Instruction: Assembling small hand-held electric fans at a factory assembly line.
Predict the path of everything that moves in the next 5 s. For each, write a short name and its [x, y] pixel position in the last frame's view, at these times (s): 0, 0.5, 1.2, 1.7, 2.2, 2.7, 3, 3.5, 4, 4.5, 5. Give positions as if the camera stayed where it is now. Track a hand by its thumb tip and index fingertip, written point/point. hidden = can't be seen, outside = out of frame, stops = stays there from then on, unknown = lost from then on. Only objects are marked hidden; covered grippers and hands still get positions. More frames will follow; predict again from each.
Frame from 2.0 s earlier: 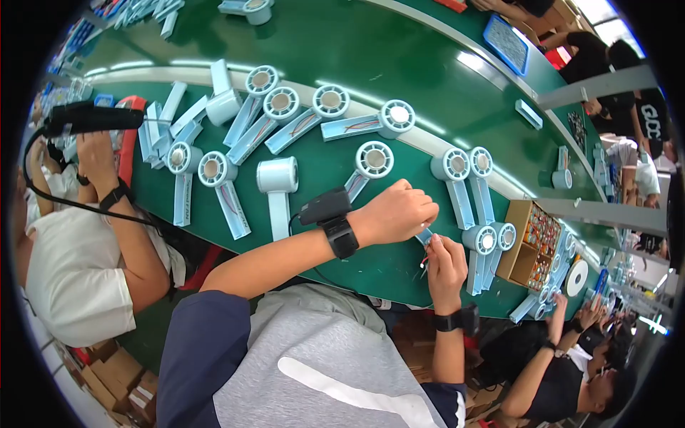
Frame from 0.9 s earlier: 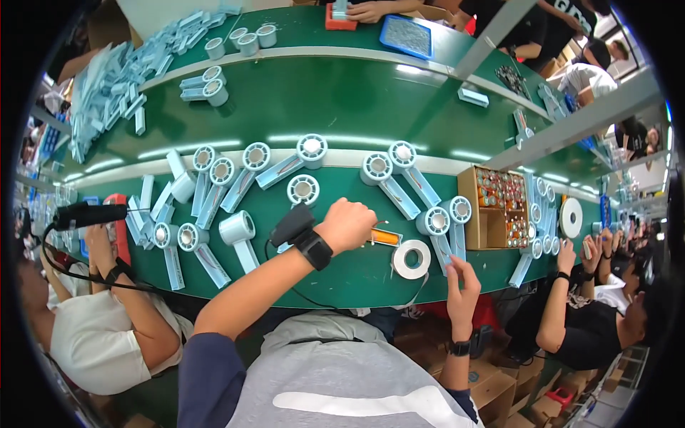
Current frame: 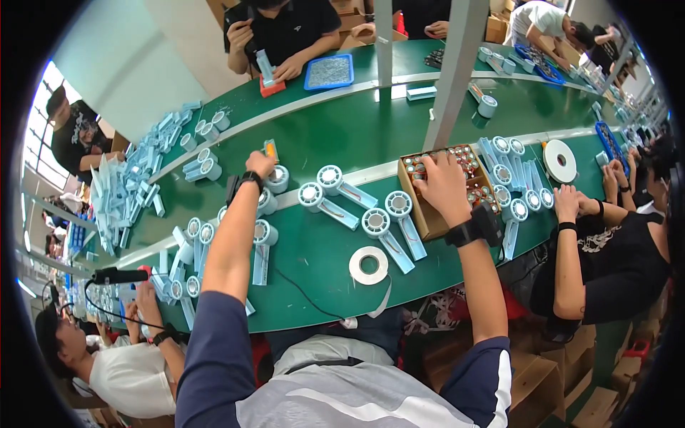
light blue fan with orange battery: [274, 168] [317, 148] stops
bunch of orange batteries: hidden hidden [474, 196] [472, 203] [493, 177] [353, 207] [381, 169] [377, 174] [390, 215] [382, 214] [382, 214]
pair of light blue fan housings: [203, 166] [203, 166] [203, 166] [203, 166] [203, 166] [203, 166] [203, 166] [203, 166] [203, 166] [346, 126] [329, 146]
light blue fan housing: [342, 185] [342, 185] [342, 185] [342, 185] [342, 185] [342, 185] [350, 188] [324, 187] stops
left hand: [277, 152]/[266, 155] [414, 241]/[417, 220] [407, 301]/[420, 297] [372, 304]/[381, 301] [371, 303]/[378, 297] [340, 251]/[343, 244] [424, 214]/[409, 192] [372, 235]/[364, 211] [369, 238]/[355, 210] [325, 139]/[316, 112] [332, 150]/[323, 128]
right hand: [425, 168]/[429, 156] [494, 203]/[499, 193] [459, 204]/[470, 197] [467, 185]/[478, 194] [518, 140]/[520, 162] [371, 153]/[377, 175] [413, 116]/[420, 143] [417, 133]/[411, 151] [412, 207]/[416, 212] [408, 270]/[417, 262] [389, 276]/[403, 269]

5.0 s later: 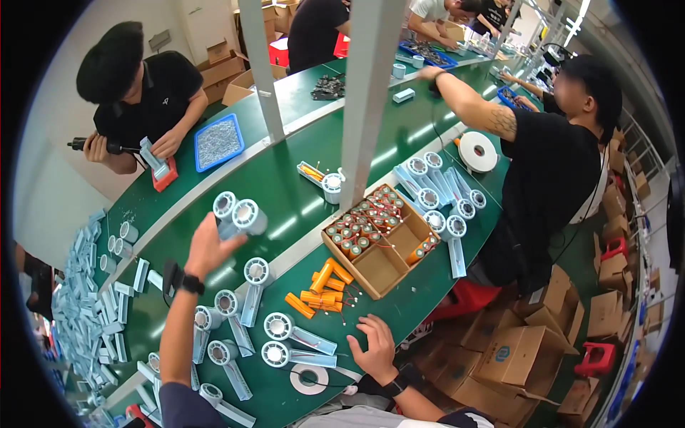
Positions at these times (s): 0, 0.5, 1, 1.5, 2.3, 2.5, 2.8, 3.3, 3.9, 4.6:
white tape roll: [309, 378] [309, 378] [309, 378] [309, 378] [284, 384] [280, 378] [290, 382] [282, 381] [285, 385] [274, 392]
pair of light blue fan housings: [236, 217] [456, 276] [516, 222] hidden hidden hidden hidden hidden hidden hidden
orange battery: hidden hidden hidden hidden hidden hidden [324, 295] [372, 292] [372, 333] hidden
left hand: [242, 240]/[224, 218] [435, 286]/[418, 270] [355, 381]/[348, 363] [313, 397]/[305, 389] [303, 391]/[294, 376] [292, 390]/[294, 371] [307, 391]/[314, 377] [311, 377]/[310, 367] [307, 398]/[293, 389] [308, 399]/[288, 392]
right hand: [352, 338]/[362, 327] [422, 296]/[416, 280] [505, 225]/[486, 225] [479, 147]/[485, 141] [464, 248]/[464, 248] [370, 307]/[371, 297] [335, 295]/[337, 287] [375, 304]/[379, 288] [363, 330]/[362, 323] [323, 376]/[322, 372]

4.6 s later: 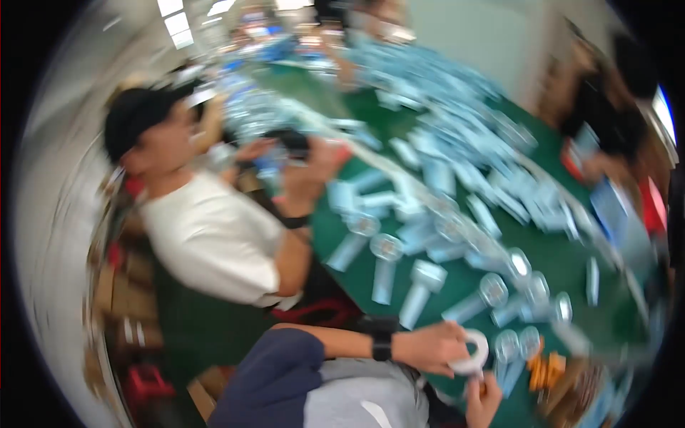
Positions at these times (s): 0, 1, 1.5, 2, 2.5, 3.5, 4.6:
white tape roll: [468, 351] [460, 262] [461, 313] [464, 356] [467, 346] [459, 339] [465, 336]
orange battery: hidden hidden [493, 356] [494, 365] [496, 352] [518, 414] [506, 390]
left hand: [450, 376]/[459, 359] [452, 291]/[454, 265] [446, 337]/[458, 318] [443, 352]/[456, 356] [449, 370]/[449, 348] [451, 353]/[450, 343] [485, 363]/[489, 358]
right hand: [473, 383]/[473, 380] [469, 365]/[480, 353] [498, 352]/[507, 336] [496, 355]/[490, 342] [502, 338]/[510, 328] [534, 414]/[534, 402] [509, 392]/[521, 385]

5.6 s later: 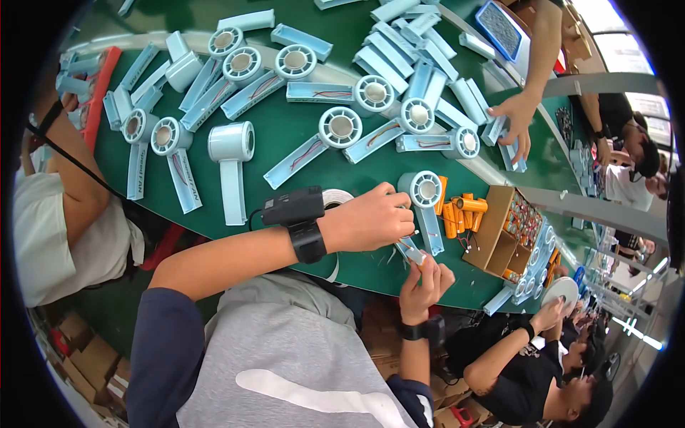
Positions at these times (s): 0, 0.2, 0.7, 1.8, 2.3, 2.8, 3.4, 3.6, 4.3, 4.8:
white tape roll: [335, 205] [335, 205] [335, 205] [335, 205] [335, 205] [316, 231] [388, 223] [383, 223] [397, 231] [397, 231]
light blue fan housing: [401, 242] [392, 236] [391, 229] [421, 275] [550, 145] [529, 127] [566, 174] stops
orange battery: [417, 258] [400, 242] hidden [425, 279] [559, 176] [561, 181] [563, 188] stops
left hand: [393, 238]/[395, 231] [404, 231]/[408, 222] [404, 215]/[405, 207] [368, 256]/[380, 245] [380, 251]/[395, 237] [302, 253]/[323, 240] [343, 230]/[373, 227] [336, 231]/[365, 230] [347, 255]/[333, 246] [371, 257]/[357, 252]
right hand: [413, 262]/[427, 255] [410, 250]/[414, 236] [407, 251]/[408, 232] [386, 260]/[402, 251] [509, 144]/[509, 153] [497, 148]/[503, 151] [419, 249]/[428, 241] [480, 255]/[485, 255] [444, 251]/[453, 249] [437, 216]/[447, 216]

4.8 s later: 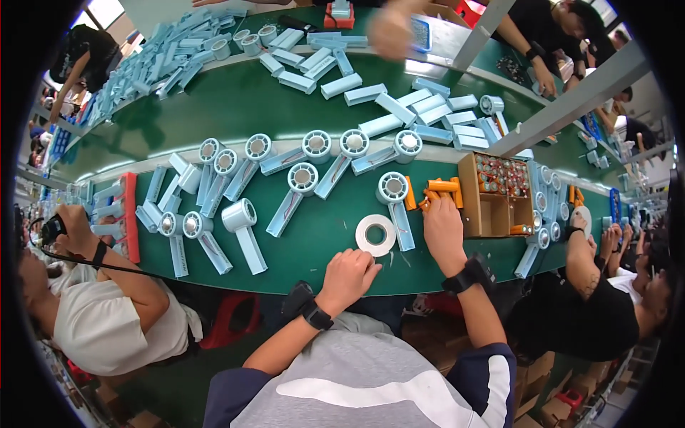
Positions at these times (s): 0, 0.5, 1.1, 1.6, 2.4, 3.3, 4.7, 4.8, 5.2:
white tape roll: [376, 235] [375, 265] [384, 254] [333, 232] [343, 263] [360, 299] [368, 268] [383, 268] [403, 282]
orange battery: [430, 199] [428, 296] [424, 266] [427, 271] [419, 281] [397, 291] [407, 261] [417, 263] [548, 212]
left hand: [379, 269]/[366, 268] [353, 282]/[344, 289] [373, 286]/[374, 278] [330, 256]/[332, 249] [348, 278]/[344, 253] [339, 301]/[342, 293] [380, 297]/[364, 274] [387, 300]/[373, 278] [395, 301]/[393, 283]
right hand: [428, 215]/[436, 210] [406, 294]/[418, 265] [412, 260]/[391, 252] [430, 262]/[435, 251] [414, 280]/[417, 263] [390, 286]/[388, 268] [419, 239]/[423, 242] [433, 239]/[437, 243] [563, 202]/[560, 202]

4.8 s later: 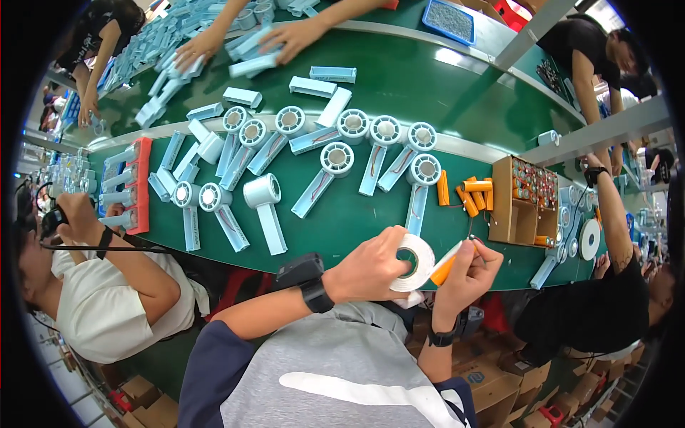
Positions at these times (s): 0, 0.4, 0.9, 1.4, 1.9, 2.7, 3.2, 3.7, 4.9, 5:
white tape roll: [409, 262] [424, 276] [420, 271] [420, 271] [420, 271] [420, 271] [420, 271] [421, 269] [413, 247] [412, 255]
light blue fan housing: [422, 187] [422, 187] [422, 187] [431, 224] [427, 222] [485, 106] [505, 126] stops
orange battery: [448, 263] [574, 227] [489, 270] [478, 233] [449, 230] [511, 111] [517, 123] stops
orange battery: [545, 241] [545, 241] [545, 241] [545, 241] [545, 241] [542, 239] [560, 269] [448, 255] [478, 270] [480, 272]
left hand: [409, 295]/[397, 271] [413, 295]/[414, 276] [394, 191]/[404, 188] [422, 238]/[421, 227] [429, 223]/[429, 217] [446, 114]/[444, 92] [414, 251]/[402, 245] [384, 287]/[367, 290] [400, 276]/[401, 255] [400, 280]/[404, 259]
right hand: [466, 239]/[468, 244] [590, 221]/[587, 219] [498, 263]/[494, 262] [471, 236]/[479, 230] [433, 242]/[440, 232] [540, 235]/[543, 230] [561, 277]/[561, 272] [424, 256]/[440, 247] [480, 263]/[482, 253] [475, 262]/[476, 253]

